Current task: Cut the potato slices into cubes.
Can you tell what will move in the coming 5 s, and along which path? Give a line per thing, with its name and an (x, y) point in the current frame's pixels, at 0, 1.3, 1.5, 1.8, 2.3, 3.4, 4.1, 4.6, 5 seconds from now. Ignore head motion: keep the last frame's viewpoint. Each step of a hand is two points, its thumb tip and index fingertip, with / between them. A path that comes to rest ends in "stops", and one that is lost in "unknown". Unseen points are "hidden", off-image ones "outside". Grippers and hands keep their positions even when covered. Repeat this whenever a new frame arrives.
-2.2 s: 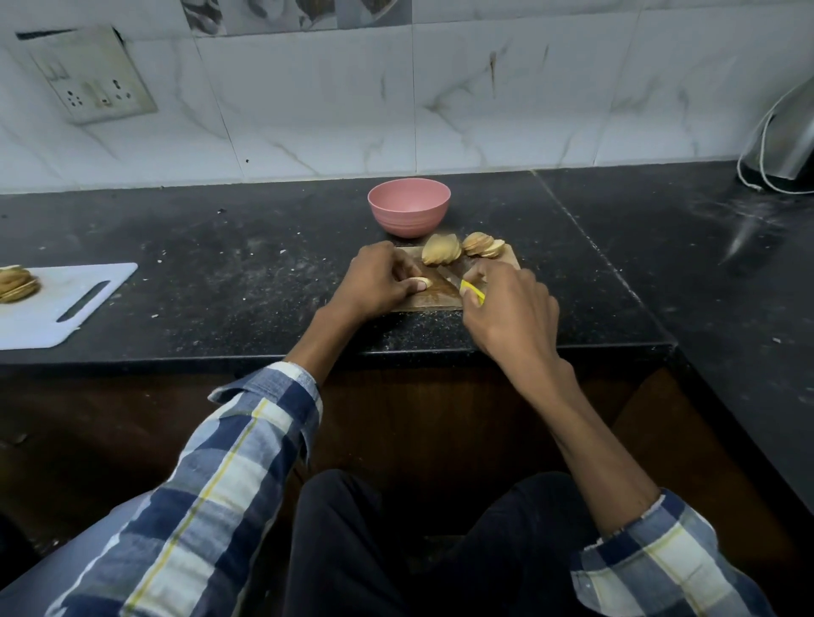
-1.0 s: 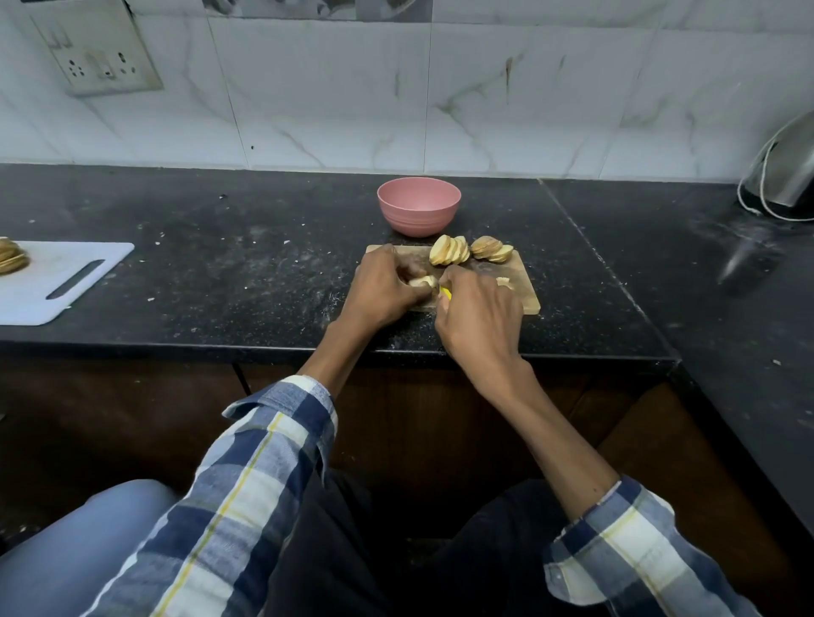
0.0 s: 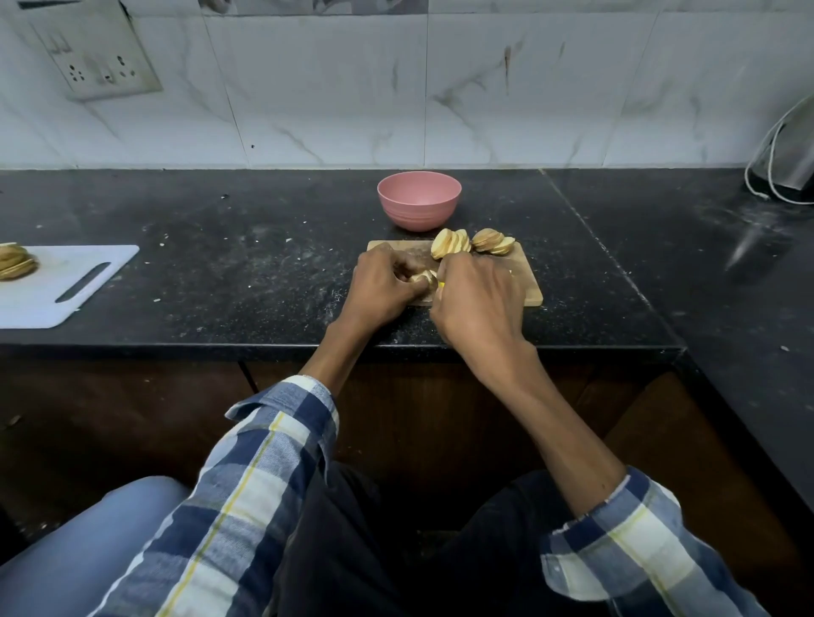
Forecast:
yellow-handled knife: (435, 281) (447, 285) (440, 278) (429, 278) (436, 289) (435, 291) (519, 219) (510, 241) (509, 243)
pale potato slice: (424, 277) (425, 276) (423, 276) (419, 279) (427, 276) (427, 277) (433, 276) (487, 276) (503, 274)
left hand: (426, 283)/(425, 281) (412, 285)/(415, 274) (410, 284)/(414, 277) (410, 283)/(414, 279) (407, 281)/(413, 273) (408, 279)/(406, 277) (431, 285)/(429, 266) (483, 277)/(483, 266) (501, 275)/(507, 260)
right hand: (443, 290)/(448, 267) (455, 294)/(458, 276) (444, 286)/(448, 269) (433, 286)/(436, 272) (443, 297)/(445, 278) (443, 303)/(447, 279) (529, 234)/(522, 241) (524, 253)/(516, 258) (521, 253)/(517, 259)

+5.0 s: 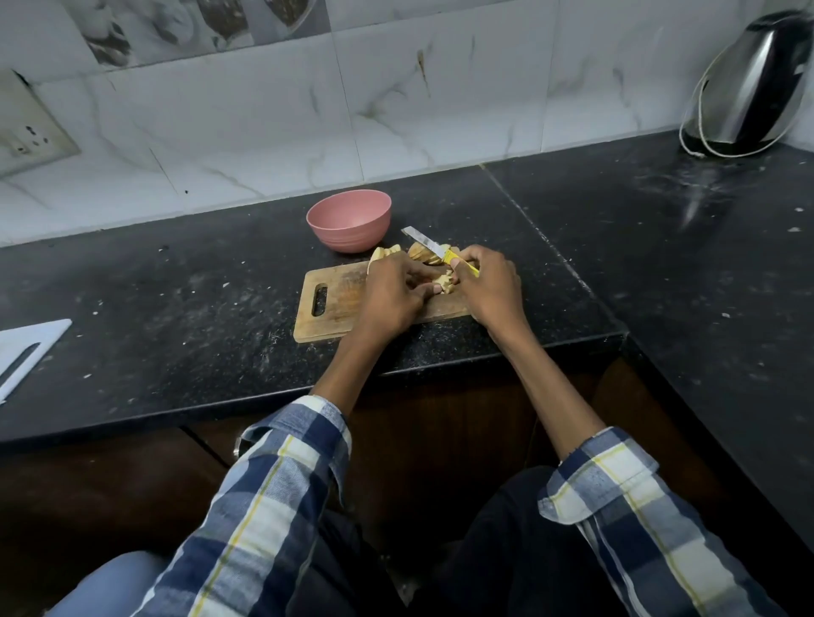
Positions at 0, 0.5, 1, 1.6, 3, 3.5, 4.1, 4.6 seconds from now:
yellow-handled knife: (441, 252) (441, 250) (466, 248) (436, 218) (432, 230) (434, 228) (390, 249) (374, 281)
pale potato slice: hidden hidden hidden hidden hidden (371, 266) (349, 298) (336, 298)
left hand: (438, 286)/(441, 271) (388, 255)/(378, 256) (430, 263)/(429, 256) (371, 256)/(374, 245) (382, 254)/(376, 245) (366, 235)/(378, 230) (342, 298)/(349, 288) (338, 301)/(345, 280)
right hand: (454, 260)/(453, 267) (459, 261)/(450, 252) (493, 250)/(477, 247) (453, 232)/(445, 222) (454, 245)/(445, 236) (453, 242)/(445, 235) (407, 259)/(408, 264) (390, 281)/(394, 282)

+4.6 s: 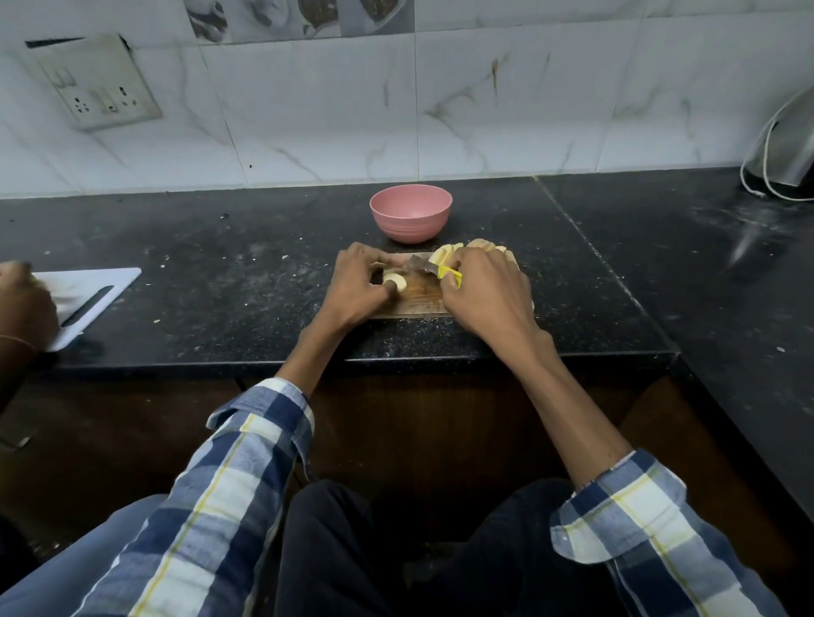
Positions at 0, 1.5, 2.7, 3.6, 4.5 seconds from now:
yellow-handled knife: (438, 270) (431, 279) (415, 280) (412, 286) (409, 296)
left hand: (397, 284)/(406, 265) (403, 291)/(399, 276) (396, 292)/(395, 278) stops
right hand: (453, 271)/(455, 273) (437, 278)/(439, 270) (420, 281)/(429, 276) (418, 286)/(427, 275) (418, 303)/(418, 284)

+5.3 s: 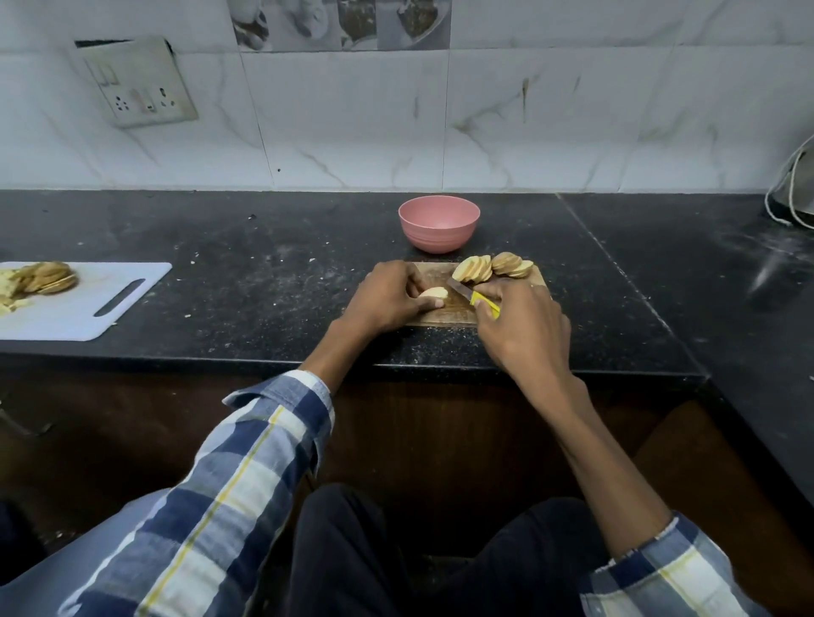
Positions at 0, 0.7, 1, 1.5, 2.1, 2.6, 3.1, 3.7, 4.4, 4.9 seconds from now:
yellow-handled knife: (472, 296) (469, 301) (462, 302) (453, 296) (462, 297) (442, 301) (459, 310) (445, 298) (458, 304) (441, 299)
right hand: (485, 297)/(482, 278) (474, 305)/(476, 283) (465, 303)/(466, 281) (460, 300)/(460, 284) (467, 295)/(468, 281) (449, 304)/(457, 296) (467, 311)/(471, 300) (451, 299)/(462, 300) (465, 305)/(471, 304) (448, 300)/(456, 302)

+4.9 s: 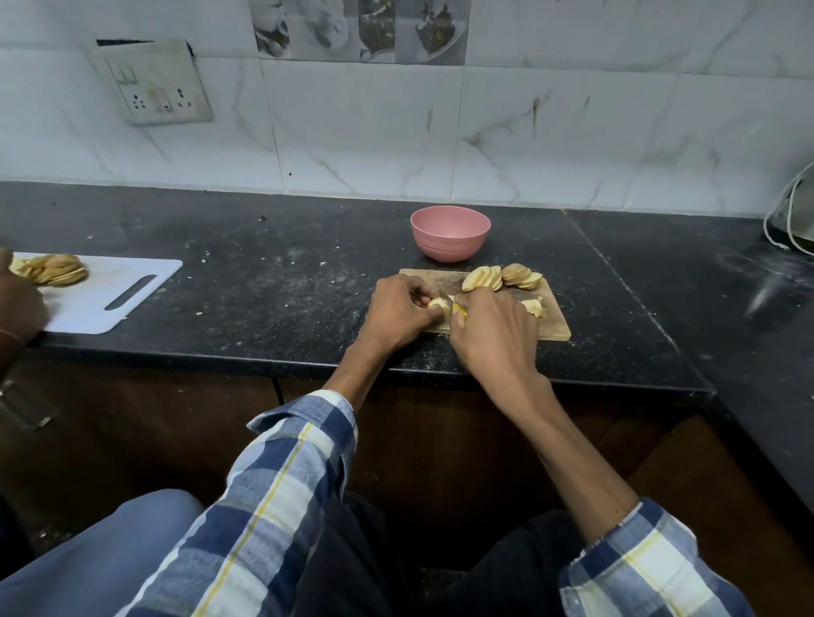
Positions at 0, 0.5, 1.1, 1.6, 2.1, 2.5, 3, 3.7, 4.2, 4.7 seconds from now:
yellow-handled knife: (455, 307) (460, 318) (461, 308) (447, 307) (454, 317) (468, 318) (449, 311) (458, 313) (447, 311) (460, 326)
right hand: (462, 308)/(470, 310) (469, 322)/(478, 316) (466, 311)/(472, 301) (456, 316)/(464, 311) (463, 323)/(473, 312) (475, 316)/(486, 323) (457, 314)/(464, 313) (467, 316)/(478, 315) (456, 319)/(465, 311) (470, 330)/(480, 326)

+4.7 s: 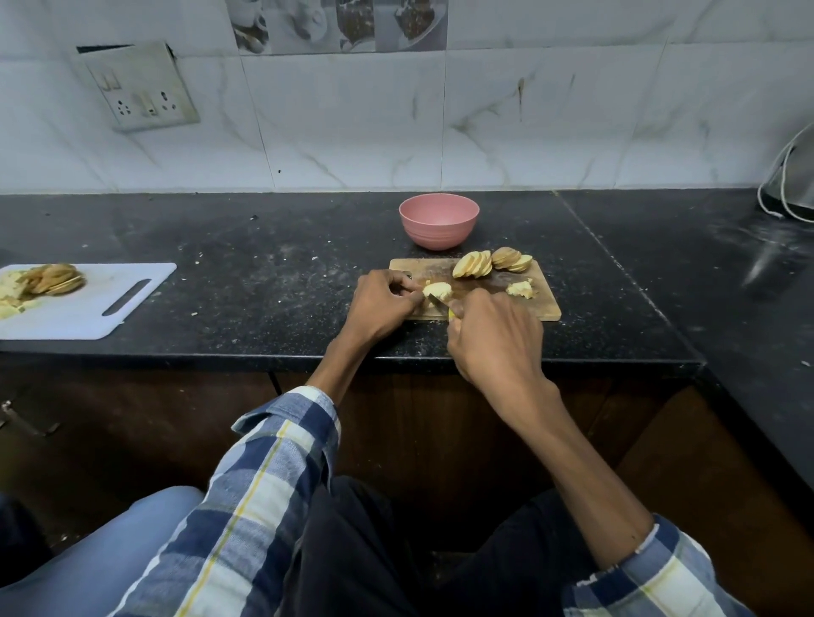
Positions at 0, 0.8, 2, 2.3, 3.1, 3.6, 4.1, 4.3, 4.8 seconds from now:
yellow-handled knife: (448, 312) (446, 322) (530, 247) (530, 248) (529, 249) (537, 247) (546, 245) (543, 245) (535, 242)
pale potato slice: (438, 291) (436, 291) (432, 294) (471, 295) (502, 280) hidden hidden hidden (515, 291)
left hand: (416, 296)/(420, 296) (423, 305)/(417, 291) (476, 301)/(500, 296) (463, 281)/(477, 276) (503, 276)/(509, 286) (533, 262)/(541, 278) (529, 259)/(550, 267) (520, 268)/(537, 266) (494, 279)/(521, 259)
right hand: (458, 314)/(467, 310) (458, 336)/(455, 308) (546, 264)/(533, 270) (546, 265)/(534, 270) (546, 264)/(535, 270) (555, 267)/(543, 274) (557, 265)/(547, 271) (555, 266)/(544, 270) (545, 262)/(538, 268)

